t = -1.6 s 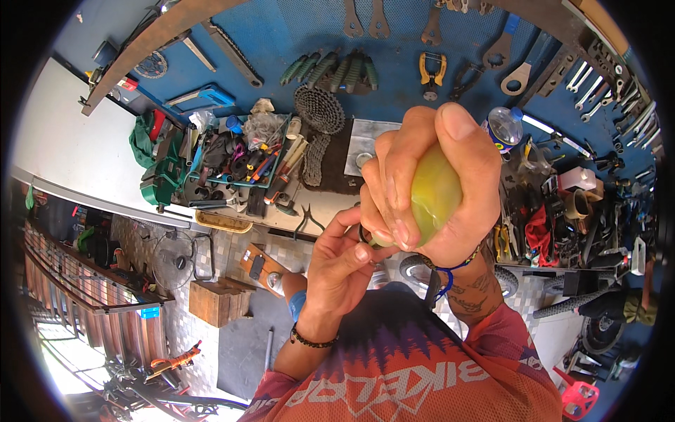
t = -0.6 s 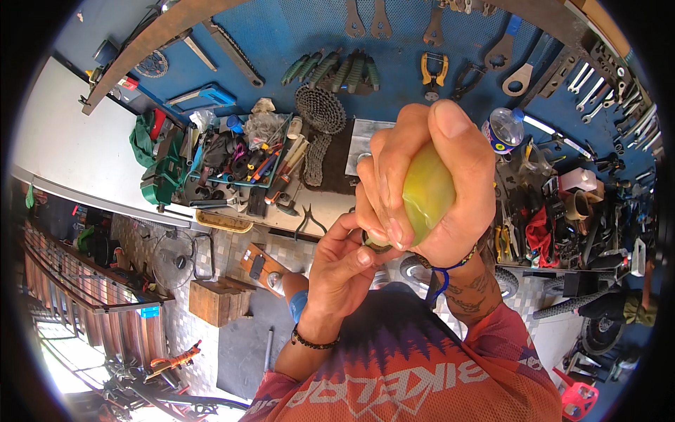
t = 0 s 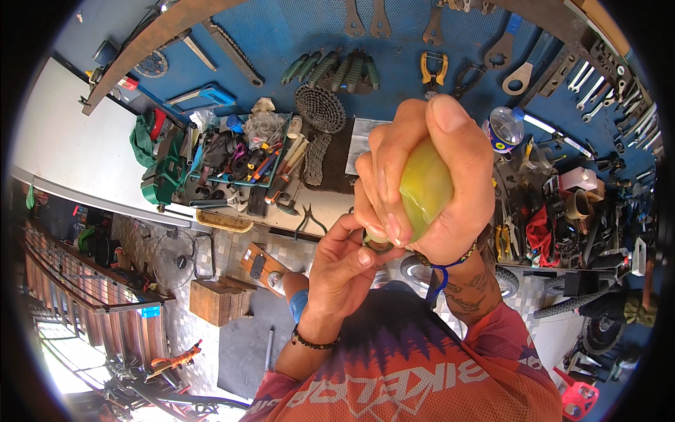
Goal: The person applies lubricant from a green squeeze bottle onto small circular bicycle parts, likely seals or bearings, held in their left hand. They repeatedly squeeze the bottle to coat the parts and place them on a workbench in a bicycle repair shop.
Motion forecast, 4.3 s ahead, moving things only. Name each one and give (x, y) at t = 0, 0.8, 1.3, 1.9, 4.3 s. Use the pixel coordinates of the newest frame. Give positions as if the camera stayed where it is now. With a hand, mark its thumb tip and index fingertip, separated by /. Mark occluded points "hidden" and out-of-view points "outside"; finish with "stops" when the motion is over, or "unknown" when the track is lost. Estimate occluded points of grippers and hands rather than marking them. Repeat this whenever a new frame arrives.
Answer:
green squeeze bottle: (424, 188) (427, 185) (431, 183) (438, 178) (439, 169)
right hand: (448, 85)/(386, 180) (452, 83)/(392, 175) (457, 80)/(398, 171) (462, 77)/(403, 161) (466, 77)/(411, 151)

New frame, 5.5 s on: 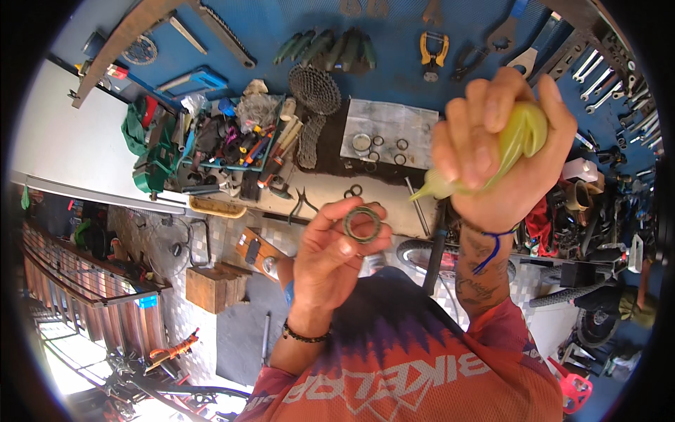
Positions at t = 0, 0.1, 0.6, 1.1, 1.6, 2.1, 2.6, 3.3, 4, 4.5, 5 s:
green squeeze bottle: (496, 153) (466, 152) (391, 204) (389, 207) (389, 207) (389, 207) hidden hidden hidden hidden hidden
metal ring bearing: (362, 225) (332, 227) (275, 266) (285, 264) (274, 266) (284, 249) (309, 231) (324, 220) (336, 222) (334, 226) (330, 221)
thin black seal ring: (379, 140) (379, 140) (379, 140) (379, 140) (380, 139) (357, 164) (329, 217) (336, 216) (334, 220) (333, 224) (325, 220)
left hand: (346, 246)/(353, 198) (318, 248)/(323, 205) (259, 277)/(272, 258) (268, 274)/(283, 266) (259, 277)/(272, 269) (269, 261)/(280, 253) (294, 242)/(305, 234) (334, 237)/(321, 223) (335, 240)/(329, 227) (319, 239)/(327, 230) (315, 234)/(318, 222)
right hand: (544, 76)/(497, 121) (501, 94)/(459, 124) (388, 213)/(406, 194) (391, 173)/(395, 166) (382, 144)/(383, 132) (365, 170)/(366, 163) (339, 234)/(338, 199) (345, 236)/(344, 197) (349, 236)/(343, 200) (342, 248)/(338, 210) (344, 229)/(339, 201)

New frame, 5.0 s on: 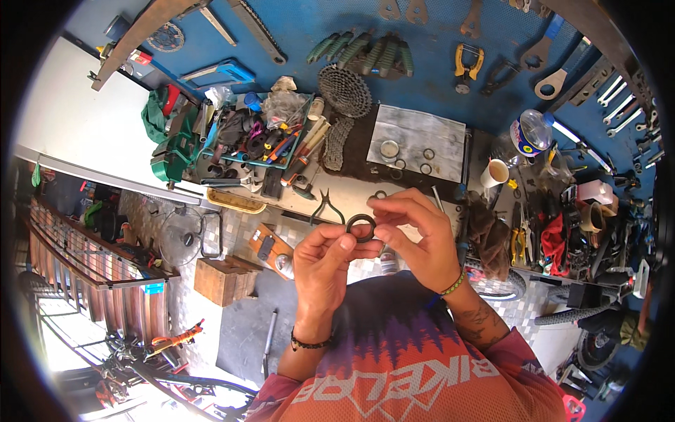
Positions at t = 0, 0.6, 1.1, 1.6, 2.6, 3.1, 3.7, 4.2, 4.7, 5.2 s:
metal ring bearing: (361, 228) (359, 225) (366, 230) (362, 227) (362, 231) (347, 213) (343, 216) (346, 223) (349, 227) (345, 236)
thin black seal ring: (361, 228) (359, 226) (367, 230) (362, 226) (363, 229) (347, 212) (344, 214) (347, 222) (351, 226) (347, 234)
left hand: (344, 239)/(348, 227) (349, 232)/(353, 228) (349, 228)/(354, 218) (348, 221)/(352, 216) (349, 224)/(351, 218) (338, 220)/(340, 205) (333, 220)/(337, 208) (335, 219)/(340, 217) (313, 204)/(326, 200) (342, 224)/(344, 216)
right hand: (374, 237)/(372, 208) (373, 227)/(372, 221) (378, 227)/(379, 223) (364, 220)/(369, 212) (368, 218)/(368, 211) (366, 208)/(363, 208) (365, 210)/(366, 205) (364, 216)/(367, 212) (367, 216)/(370, 218) (364, 225)/(370, 223)

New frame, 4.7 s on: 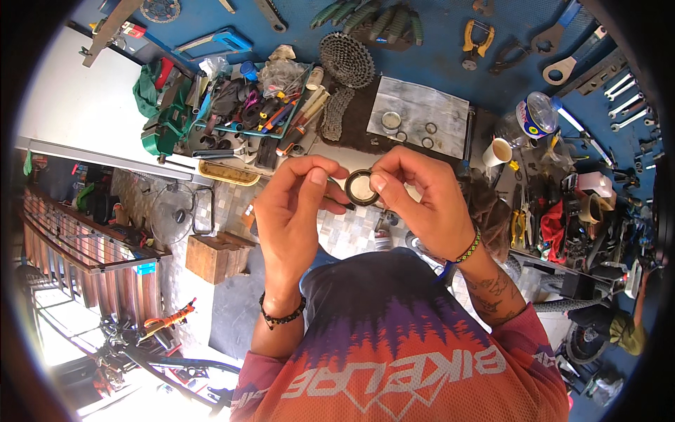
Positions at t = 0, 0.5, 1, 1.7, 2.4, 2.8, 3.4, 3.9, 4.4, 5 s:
metal ring bearing: (363, 187) (358, 196) (366, 185) (358, 211) (402, 166) (411, 157) (419, 156) (419, 156) (419, 156) (409, 163)
dark brown rag: (489, 216) (489, 216) (489, 216) (489, 216) (489, 216) (489, 216) (485, 208) (489, 245) (494, 222) (503, 223)
left hand: (318, 165)/(331, 162) (349, 188)/(350, 181) (339, 187)/(340, 169) (332, 216)/(347, 216) (360, 145)/(351, 152) (317, 253)/(323, 258) (416, 225)/(419, 220) (494, 238)/(484, 237) (397, 236)/(400, 229) (330, 246)/(334, 241)
right hand: (376, 181)/(378, 184) (374, 189)/(380, 188) (376, 196)/(384, 183) (367, 228)/(368, 201) (397, 174)/(395, 156) (411, 165)/(412, 149) (487, 211)/(497, 200) (503, 232)/(505, 222) (510, 201)/(522, 194) (412, 172)/(409, 154)

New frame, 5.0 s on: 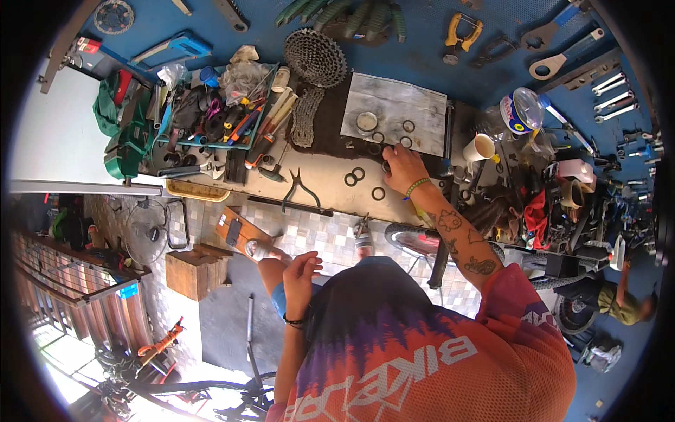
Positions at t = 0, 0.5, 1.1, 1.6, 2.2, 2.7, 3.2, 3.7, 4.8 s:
green squeeze bottle: (422, 213) (413, 205) (403, 195) (421, 221) (392, 242) (397, 245) (390, 236) (378, 243) hidden
metal ring bearing: (387, 166) (375, 175) stops
left hand: (313, 260)/(316, 254) (317, 255)/(320, 249) (353, 240)/(357, 233) (390, 215)/(384, 190) (374, 209)/(380, 210) (366, 204)/(383, 213) (363, 200)/(374, 213) (353, 204)/(366, 213) (277, 348)/(308, 330)
right hand: (389, 173)/(385, 155) (380, 197)/(375, 186) (393, 207)/(400, 183) (408, 194)/(398, 175) (380, 204)/(369, 198) (380, 205)/(378, 195) (379, 202)/(376, 191) (366, 210)/(361, 201) (294, 337)/(290, 323)

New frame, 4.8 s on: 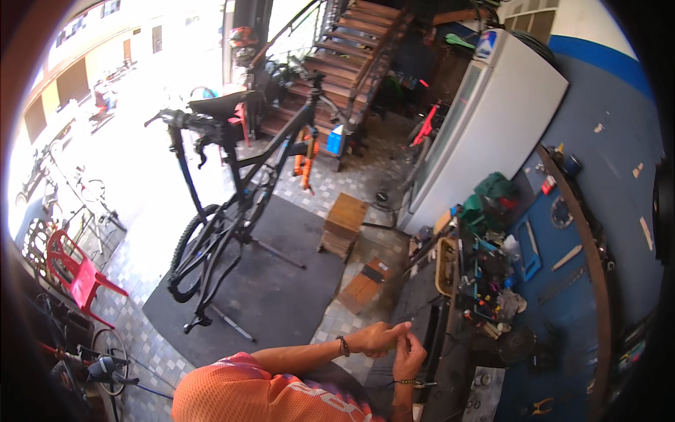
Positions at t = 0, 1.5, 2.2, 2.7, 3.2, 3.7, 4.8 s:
green squeeze bottle: hidden (421, 382) (460, 368) (461, 367) (467, 379) (461, 400) hidden
left hand: (408, 322)/(395, 343) (436, 375)/(426, 384) (472, 363)/(458, 374) (480, 357)/(460, 375) (488, 368)/(461, 383) (478, 394)/(460, 403) (483, 350)/(473, 359)
right hand: (401, 334)/(403, 331) (435, 380)/(429, 366) (475, 368)/(468, 354) (479, 363)/(475, 355) (477, 375)/(481, 370) (475, 396)/(480, 391) (486, 359)/(489, 350)

